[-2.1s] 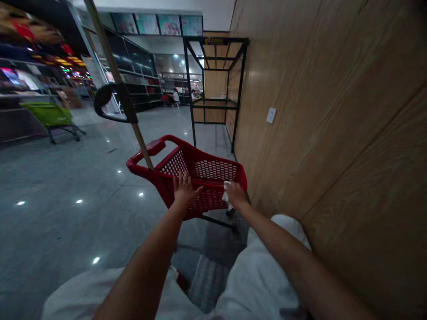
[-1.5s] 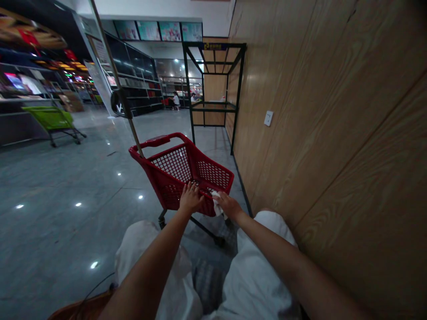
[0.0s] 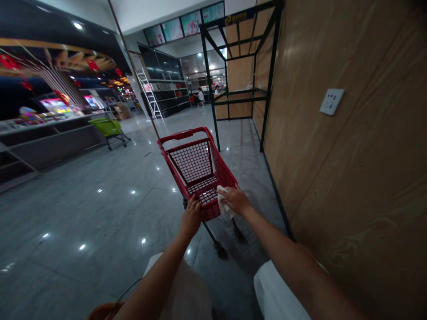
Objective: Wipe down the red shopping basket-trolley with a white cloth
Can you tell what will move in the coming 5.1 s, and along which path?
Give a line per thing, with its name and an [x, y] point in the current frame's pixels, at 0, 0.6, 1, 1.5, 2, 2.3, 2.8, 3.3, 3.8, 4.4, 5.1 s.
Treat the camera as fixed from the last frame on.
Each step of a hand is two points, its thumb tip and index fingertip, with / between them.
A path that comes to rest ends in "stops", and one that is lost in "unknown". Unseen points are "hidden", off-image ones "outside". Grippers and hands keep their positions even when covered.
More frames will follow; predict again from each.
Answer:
white cloth: [223, 199] [230, 188] [227, 194] [224, 195] [221, 198] [220, 203] [231, 193] [237, 189] [238, 191] [238, 194] [232, 195]
left hand: [201, 210]/[204, 207] [204, 212]/[208, 205] [205, 214]/[209, 206] [205, 215]/[208, 207] [204, 216]/[209, 208] [207, 216]/[212, 208] [207, 217]/[212, 211] [208, 219]/[212, 212] [208, 218]/[213, 213] [210, 217]/[213, 213] [214, 219]/[218, 217]
right hand: [223, 200]/[217, 191] [231, 195]/[223, 188] [229, 199]/[220, 191] [227, 201]/[218, 195] [221, 207]/[213, 200] [221, 212]/[212, 204] [233, 203]/[224, 193] [239, 197]/[231, 188] [240, 196]/[232, 186] [241, 197]/[234, 187] [232, 195]/[228, 185]

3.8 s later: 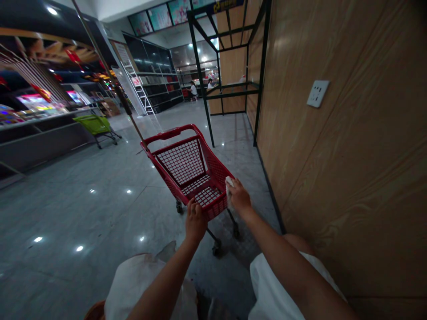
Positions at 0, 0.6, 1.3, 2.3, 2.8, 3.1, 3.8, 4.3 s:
white cloth: [229, 186] [229, 188] [223, 190] [237, 197] [223, 218] [226, 204] [222, 201] [216, 196]
right hand: [231, 190]/[223, 180] [231, 191]/[225, 182] [223, 190]/[219, 180] [194, 199]/[195, 208] [203, 208]/[198, 200] [220, 198]/[216, 195] [204, 212]/[201, 203] [205, 203]/[203, 199]

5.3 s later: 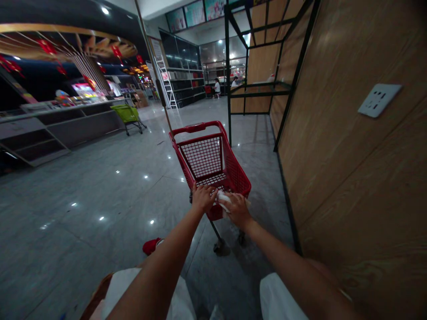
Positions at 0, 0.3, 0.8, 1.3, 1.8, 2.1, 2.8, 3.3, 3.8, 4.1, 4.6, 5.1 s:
white cloth: [223, 199] [227, 199] [223, 200] [218, 207] [216, 203] [233, 195] [230, 191] [239, 186] [241, 186] [222, 195] [223, 195] [228, 193]
left hand: [217, 190]/[216, 190] [217, 190]/[215, 191] [216, 190]/[214, 195] [215, 191]/[216, 194] [215, 191]/[215, 195] [215, 190]/[216, 193] [215, 191]/[213, 195] [214, 192]/[212, 195] [216, 192]/[214, 196] [215, 191]/[213, 196] [217, 191]/[218, 193] [210, 201]/[213, 196]
right hand: [225, 206]/[219, 201] [227, 203]/[222, 197] [223, 202]/[220, 197] [219, 205]/[215, 197] [217, 210]/[214, 198] [236, 200]/[230, 192] [237, 200]/[228, 191] [243, 195]/[234, 186] [241, 193]/[234, 183] [229, 203]/[219, 194] [228, 204]/[220, 195] [228, 204]/[224, 193]

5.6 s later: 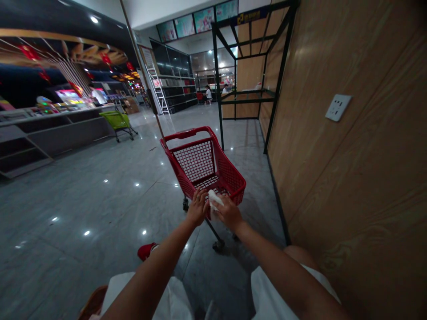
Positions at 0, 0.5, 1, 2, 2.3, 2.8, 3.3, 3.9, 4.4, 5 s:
white cloth: [214, 200] [223, 198] [228, 194] [230, 194] [213, 200] [221, 194] [227, 192] [223, 195] [226, 193] [219, 197]
right hand: [216, 209]/[212, 200] [226, 202]/[218, 198] [230, 200]/[223, 194] [232, 199]/[225, 193] [218, 210]/[209, 202] [224, 203]/[216, 195] [229, 199]/[222, 192] [225, 205]/[217, 197] [227, 202]/[220, 194] [222, 207]/[215, 198]

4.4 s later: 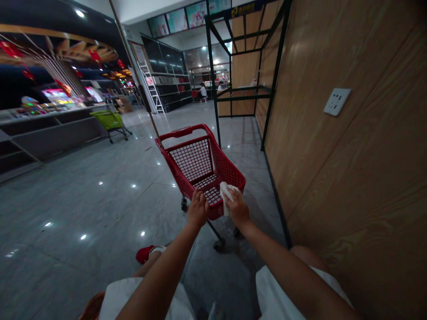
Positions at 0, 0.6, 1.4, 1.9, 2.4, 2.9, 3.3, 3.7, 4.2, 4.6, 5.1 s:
white cloth: [225, 193] [219, 197] [223, 196] [217, 198] [218, 198] [218, 198] [229, 191] [230, 191] [229, 191] [216, 200] [229, 189]
right hand: [227, 202]/[220, 194] [221, 207]/[214, 198] [228, 202]/[220, 196] [222, 206]/[214, 199] [221, 207]/[213, 199] [221, 206]/[214, 199] [230, 198]/[223, 191] [231, 197]/[225, 190] [231, 198]/[225, 191] [217, 211]/[209, 204] [231, 201]/[230, 186]

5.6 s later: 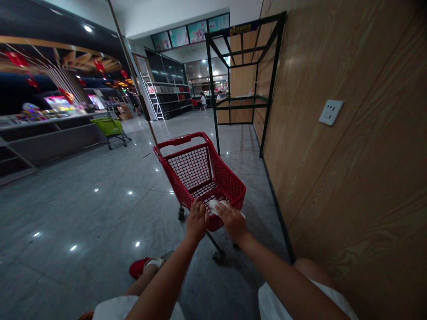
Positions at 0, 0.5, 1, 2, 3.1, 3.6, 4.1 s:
red shopping basket-trolley: [199, 180] [198, 180] [200, 181] [199, 180] [194, 199] [199, 208] [204, 209]
white cloth: [216, 206] [215, 207] [229, 199] [221, 204] [237, 211] [224, 237] [243, 229]
left hand: [207, 212]/[208, 207] [207, 212]/[209, 208] [207, 212]/[210, 208] [206, 212]/[209, 208] [203, 231]/[207, 224] [200, 245]/[207, 237] [205, 242]/[209, 234]
right hand: [225, 215]/[215, 205] [217, 222]/[208, 212] [233, 213]/[224, 201] [229, 214]/[219, 206] [242, 219]/[233, 210] [235, 247]/[219, 237] [244, 238]/[233, 227]

